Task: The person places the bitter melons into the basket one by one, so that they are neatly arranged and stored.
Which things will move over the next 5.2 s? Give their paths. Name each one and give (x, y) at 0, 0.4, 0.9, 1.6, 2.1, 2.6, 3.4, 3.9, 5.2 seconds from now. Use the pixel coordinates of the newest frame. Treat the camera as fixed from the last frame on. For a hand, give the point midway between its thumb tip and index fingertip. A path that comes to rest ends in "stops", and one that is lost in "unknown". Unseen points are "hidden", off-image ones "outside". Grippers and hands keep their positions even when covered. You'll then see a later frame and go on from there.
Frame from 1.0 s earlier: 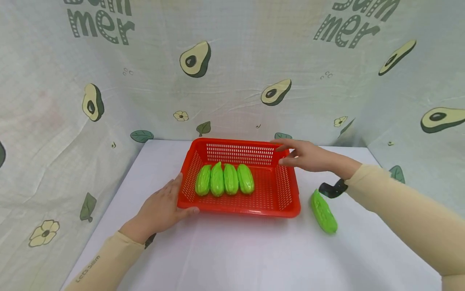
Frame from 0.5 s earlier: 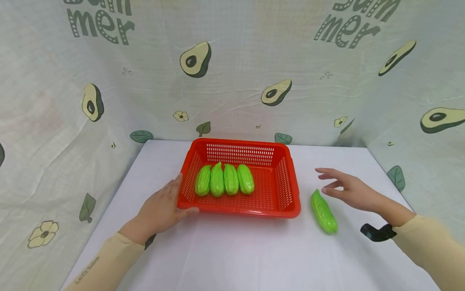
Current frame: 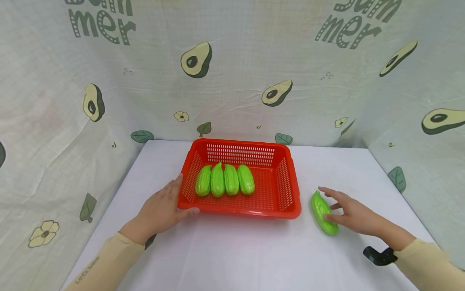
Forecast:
green bitter melon: (325, 214) (324, 214) (327, 207) (323, 168) (293, 158) (273, 162) (264, 177) (262, 178) (260, 181)
right hand: (324, 205) (321, 213) (324, 205) (323, 165) (291, 154) (270, 159) (258, 174) (257, 176) (255, 180)

